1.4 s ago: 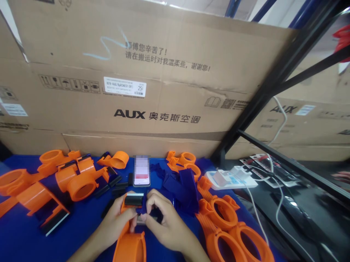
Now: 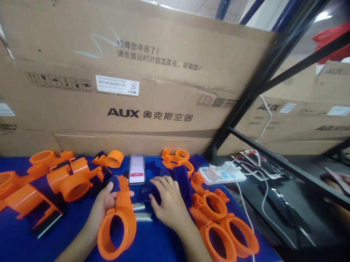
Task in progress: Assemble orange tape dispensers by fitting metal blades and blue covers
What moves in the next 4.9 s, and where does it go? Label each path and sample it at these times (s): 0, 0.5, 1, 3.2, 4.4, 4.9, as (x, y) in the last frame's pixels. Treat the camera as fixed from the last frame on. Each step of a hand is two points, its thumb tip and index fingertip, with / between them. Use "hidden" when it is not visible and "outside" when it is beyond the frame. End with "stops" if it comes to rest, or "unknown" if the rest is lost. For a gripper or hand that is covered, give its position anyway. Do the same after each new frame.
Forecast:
orange tape dispenser: (119, 221) (123, 223) (134, 214) (117, 228) (43, 234) (43, 234)
blue plastic cover: (150, 193) (152, 189) (140, 193) (127, 211) (71, 222) hidden
small blue end cap: (114, 183) (121, 186) (126, 189) hidden hidden hidden
left hand: (116, 180)/(133, 189) (121, 183)/(132, 186) (129, 189)/(128, 180) (129, 249)/(128, 193) unknown
right hand: (153, 193)/(149, 182) (150, 193)/(149, 182) (142, 200)/(141, 185) (144, 199)/(150, 214) (149, 204)/(144, 214) (144, 203)/(139, 190)

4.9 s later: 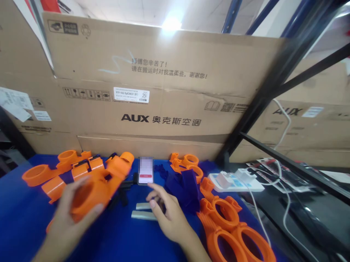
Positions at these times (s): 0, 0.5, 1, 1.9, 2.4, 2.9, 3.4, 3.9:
orange tape dispenser: hidden (148, 199) (154, 207) (125, 180) (128, 184) (131, 203) (134, 209) (132, 211)
metal blade: hidden hidden hidden hidden (144, 197) (162, 180) (161, 180) (158, 181)
right hand: (153, 200)/(148, 188) (157, 191)/(164, 168) (167, 184)/(161, 172) (152, 198)/(150, 201) (151, 197)/(146, 196) (165, 182)/(163, 182) (164, 182)/(163, 180) (162, 185)/(159, 185)

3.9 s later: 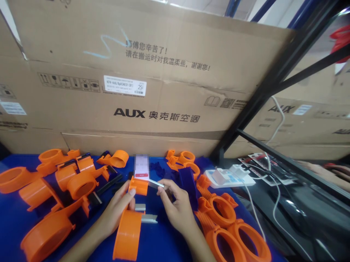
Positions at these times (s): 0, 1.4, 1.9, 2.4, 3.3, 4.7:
orange tape dispenser: (129, 226) hidden hidden (116, 212) (135, 234) (129, 232)
metal blade: (156, 183) hidden hidden hidden (140, 186) (134, 183)
black plastic insert: hidden hidden hidden (134, 199) (143, 190) (133, 188)
right hand: (160, 187)/(157, 186) (140, 208)/(135, 189) (121, 225)/(121, 212) (139, 202)/(136, 198) (149, 197)/(144, 187) (169, 185)/(168, 185)

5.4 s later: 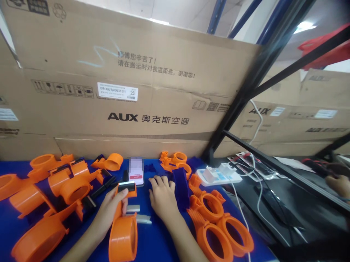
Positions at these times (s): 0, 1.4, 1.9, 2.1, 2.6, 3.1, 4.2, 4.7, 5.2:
orange tape dispenser: (124, 230) (124, 231) (124, 231) (125, 231) (127, 230) (126, 233) (123, 237) stops
small blue end cap: hidden hidden (152, 176) (142, 187) (138, 190) (140, 192) (137, 193) (138, 200) (136, 212)
metal blade: (127, 183) (127, 184) (128, 184) (128, 184) (129, 185) (128, 186) hidden (130, 191) hidden
black plastic insert: (126, 188) (127, 189) (128, 188) (128, 188) (129, 189) (128, 191) (128, 194) (128, 198) (135, 198)
left hand: (127, 187)/(124, 201) (129, 189)/(126, 202) (129, 189)/(126, 203) (129, 188)/(128, 202) (131, 190)/(131, 200) (131, 192)/(132, 194) (132, 195)/(135, 192) (132, 205)/(135, 187) (136, 220)/(140, 185)
right hand: (151, 187)/(150, 180) (153, 187)/(148, 184) (157, 179)/(152, 175) (152, 187)/(146, 183) (141, 197)/(138, 189) (144, 198)/(142, 180) (141, 202)/(136, 202) (141, 199)/(140, 194) (139, 209)/(140, 188)

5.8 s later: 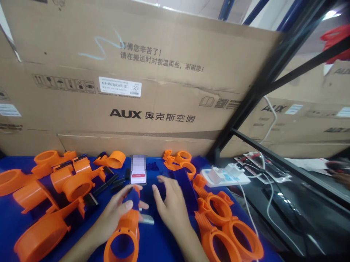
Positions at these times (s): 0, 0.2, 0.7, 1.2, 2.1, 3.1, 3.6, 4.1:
orange tape dispenser: (124, 237) (123, 228) (130, 228) (136, 226) (138, 216) (131, 203) (133, 197) (133, 224)
blue plastic cover: (166, 183) (165, 183) (162, 189) (150, 197) (146, 203) (146, 211) (143, 212) (156, 209)
small blue end cap: (132, 199) (124, 188) (130, 189) (132, 193) hidden hidden hidden hidden
left hand: (134, 196)/(140, 185) (124, 185)/(137, 185) (131, 190)/(135, 182) (135, 195)/(136, 180) (132, 204)/(131, 176) (125, 224)/(130, 179) (133, 208)/(129, 193) (146, 252)/(139, 185)
right hand: (157, 186)/(157, 177) (164, 190)/(163, 179) (168, 182)/(164, 170) (145, 204)/(148, 181) (141, 210)/(143, 180) (137, 226)/(146, 190) (137, 217)/(135, 199) (162, 207)/(148, 185)

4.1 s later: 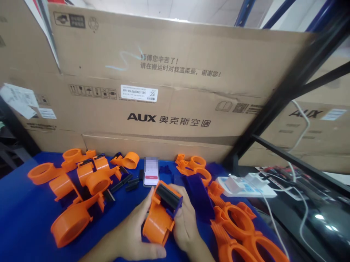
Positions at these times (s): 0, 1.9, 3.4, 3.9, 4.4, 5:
orange tape dispenser: (160, 217) (45, 197) stops
orange tape dispenser body: (75, 156) hidden (109, 204) (108, 201) (136, 201) (143, 200)
orange tape dispenser body: (44, 173) hidden (94, 234) (96, 238) (108, 248) (108, 248)
black plastic insert: (167, 196) (39, 215) stops
right hand: (179, 209)/(164, 187) (190, 203)/(170, 189) (189, 202)/(169, 195) (171, 210)/(162, 195) (154, 220)/(149, 208) (164, 214)/(159, 214)

